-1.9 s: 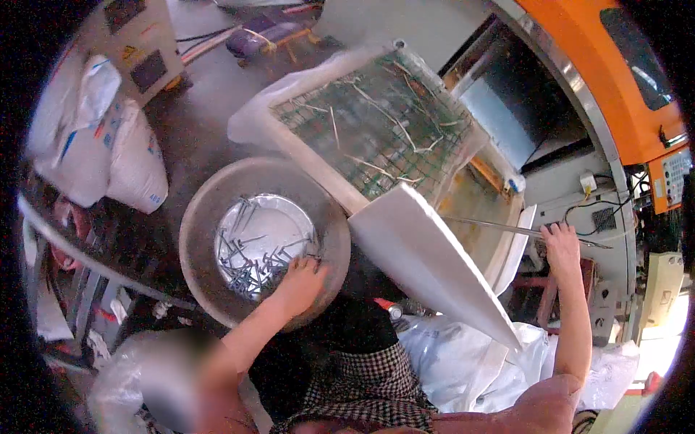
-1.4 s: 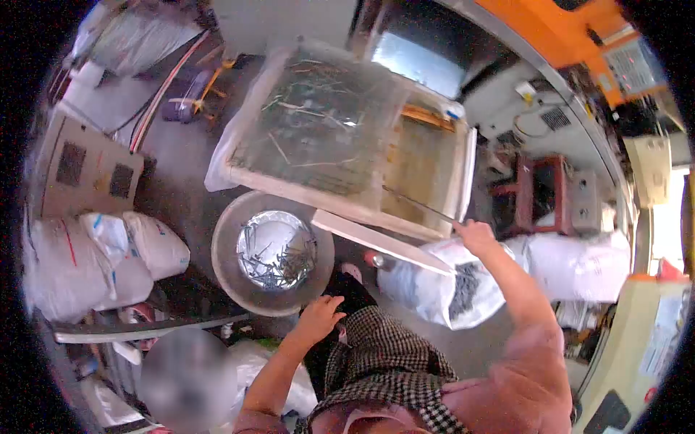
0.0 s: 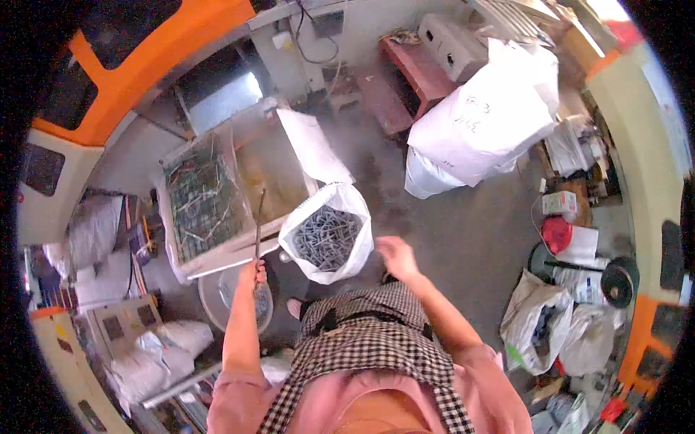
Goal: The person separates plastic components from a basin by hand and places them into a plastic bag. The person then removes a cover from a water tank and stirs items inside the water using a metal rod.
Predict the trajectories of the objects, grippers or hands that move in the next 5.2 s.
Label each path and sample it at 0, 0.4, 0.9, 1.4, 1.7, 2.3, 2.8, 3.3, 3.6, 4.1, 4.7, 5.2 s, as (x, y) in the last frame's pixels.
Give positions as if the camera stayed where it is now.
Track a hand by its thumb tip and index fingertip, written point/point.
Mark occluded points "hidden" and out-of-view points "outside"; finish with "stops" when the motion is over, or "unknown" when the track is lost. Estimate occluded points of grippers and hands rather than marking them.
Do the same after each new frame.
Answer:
long metal rod: (258, 230) (265, 211) (277, 209) (278, 185) (271, 181) (268, 203) (266, 212) (266, 210) (268, 202) (254, 200) (244, 196) (264, 205)
left hand: (256, 256)/(262, 262) (280, 235)/(285, 241) (311, 218)/(307, 222) (308, 188)/(313, 194) (309, 172)/(313, 178) (300, 181)/(304, 184) (292, 194)/(294, 198) (296, 196)/(298, 199) (299, 191)/(302, 195) (278, 189)/(281, 193) (264, 180)/(267, 182) (288, 185)/(290, 188)
right hand: (382, 248)/(381, 239) (495, 207)/(492, 207) (424, 144)/(422, 145) (340, 98)/(337, 100) (302, 105)/(302, 109) (291, 141)/(290, 144) (301, 148)/(301, 151) (291, 153)/(291, 156) (290, 154)/(289, 156) (290, 154)/(290, 156) (290, 148)/(288, 152) (291, 145)/(289, 149)

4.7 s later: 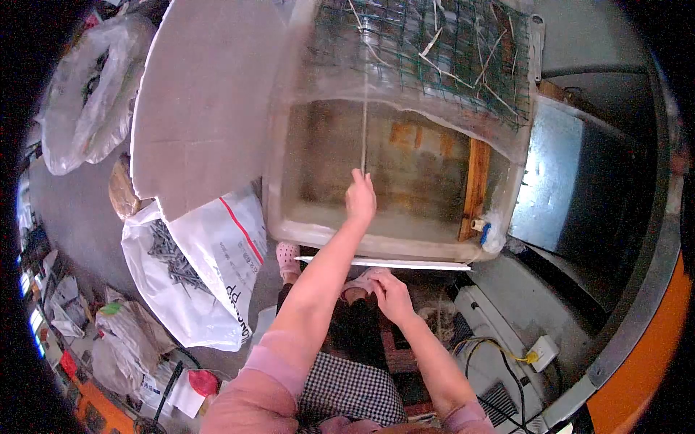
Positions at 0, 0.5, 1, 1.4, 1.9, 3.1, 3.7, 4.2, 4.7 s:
long metal rod: (365, 117) (322, 147) (332, 128) (315, 143) (326, 118) (324, 111) (324, 103) (331, 112) (334, 147)
left hand: (367, 177)/(359, 179) (327, 218)/(319, 218) (319, 194)/(311, 192) (318, 210)/(310, 210) (321, 174)/(312, 174) (307, 177)/(300, 174) (308, 155)/(300, 152) (319, 166)/(311, 165) (311, 215)/(304, 211)

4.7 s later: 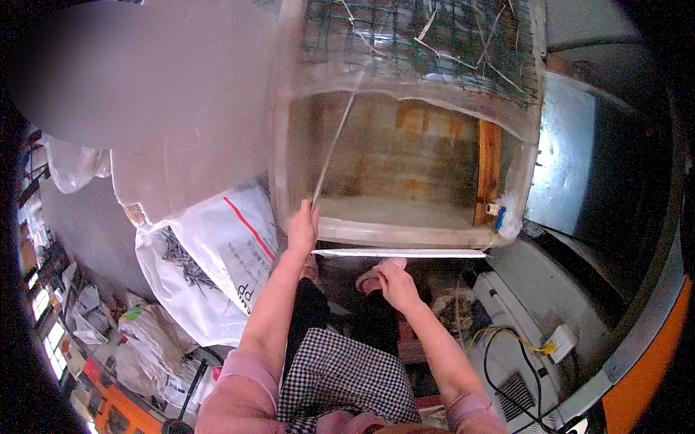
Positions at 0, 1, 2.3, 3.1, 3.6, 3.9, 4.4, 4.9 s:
long metal rod: (336, 139) (341, 121) (337, 116) (350, 93) (327, 140) (334, 139) (351, 112) (383, 113)
left hand: (317, 209)/(310, 206) (331, 178)/(323, 178) (323, 168)/(316, 164) (340, 144)/(333, 141) (323, 176)/(316, 174) (332, 168)/(325, 165) (337, 167)/(330, 163) (342, 245)/(335, 222)
right hand: (380, 277)/(378, 268) (383, 276)/(382, 269) (368, 284)/(367, 279) (373, 282)/(372, 279) (376, 278)/(373, 271) (373, 280)/(370, 273) (364, 225)/(368, 217) (372, 163)/(374, 163)

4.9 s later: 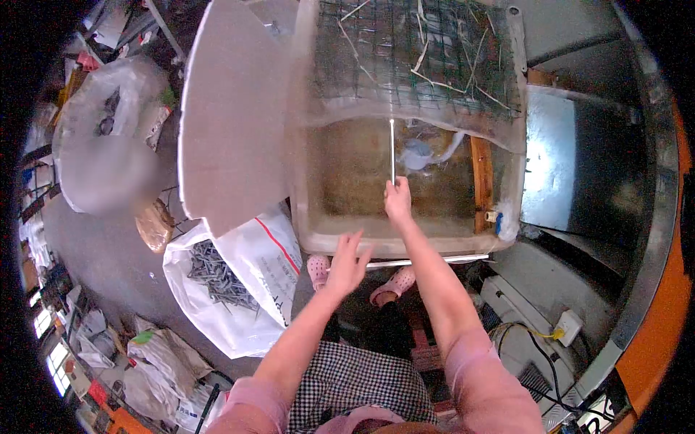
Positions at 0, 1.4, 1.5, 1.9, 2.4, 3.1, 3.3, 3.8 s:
long metal rod: (392, 139) (393, 106) (397, 105) (400, 118) (397, 106) (398, 119) (407, 135) (390, 132)
left hand: (367, 253)/(360, 233) (335, 312)/(337, 302) (334, 309)/(336, 300) (341, 305)/(344, 295) (342, 305)/(344, 295) (343, 306)/(346, 294) (341, 309)/(343, 298) (349, 309)/(352, 297)
right hand: (385, 183)/(387, 182) (390, 129)/(396, 124) (393, 127)/(399, 121) (402, 142)/(407, 132) (394, 128)/(399, 124) (403, 142)/(408, 132) (421, 175)/(425, 162) (401, 172)/(405, 159)

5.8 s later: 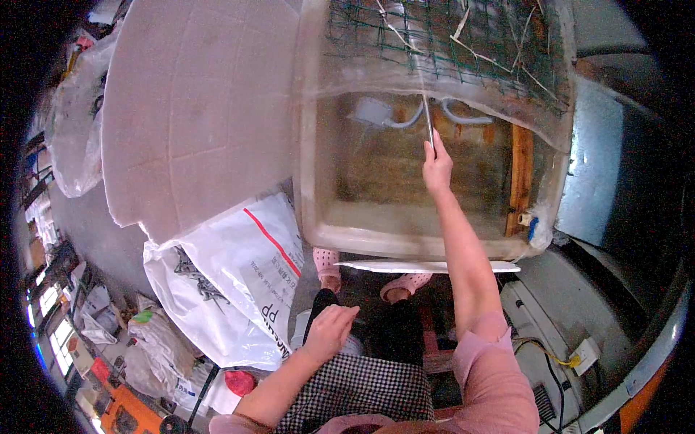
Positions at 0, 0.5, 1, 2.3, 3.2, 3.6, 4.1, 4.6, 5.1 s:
long metal rod: (425, 100) (437, 133) (476, 209) (450, 293) (508, 227) (530, 296) (511, 236) (488, 179) (518, 229)
left hand: (351, 322)/(356, 310) (346, 332)/(353, 321) (336, 385)/(338, 376) (277, 427)/(277, 421) (302, 430)/(305, 425) outside/(339, 433) (335, 430)/(338, 424) (321, 419)/(323, 414) (333, 419)/(336, 412)
right hand: (428, 144)/(435, 130) (447, 204)/(453, 189) (508, 333)/(514, 313) (476, 393)/(485, 373) (501, 328)/(508, 307) (506, 394)/(516, 380) (504, 332)/(508, 316) (482, 278)/(487, 260) (492, 329)/(497, 312)

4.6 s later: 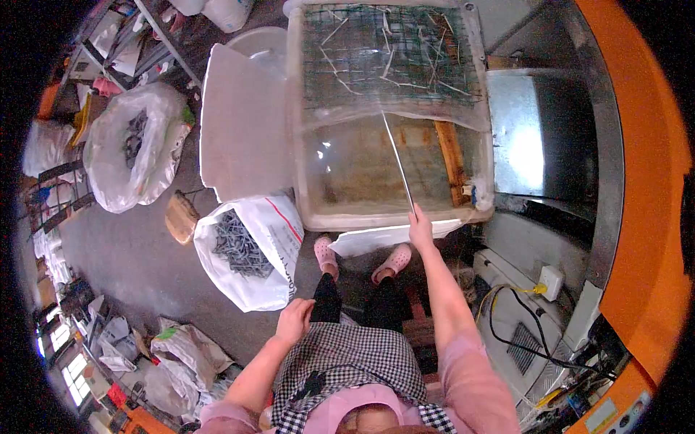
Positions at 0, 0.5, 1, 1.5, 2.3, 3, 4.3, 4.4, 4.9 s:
long metal rod: (396, 154) (425, 178) (428, 181) (410, 183) (375, 137) (368, 126) (424, 147) (423, 143) (429, 153)
left hand: (311, 310)/(312, 305) (318, 307)/(320, 300) (325, 306)/(327, 299) (325, 304)/(328, 297) (326, 286)/(328, 279) (323, 280)/(325, 273) (329, 287)/(331, 281) (332, 287)/(334, 280) (334, 283)/(335, 277)
right hand: (410, 214)/(414, 205) (429, 249)/(433, 239) (435, 249)/(441, 240) (431, 251)/(436, 244) (386, 173)/(390, 164) (372, 154)/(377, 148) (426, 205)/(433, 199) (426, 194)/(432, 186) (433, 204)/(438, 197)

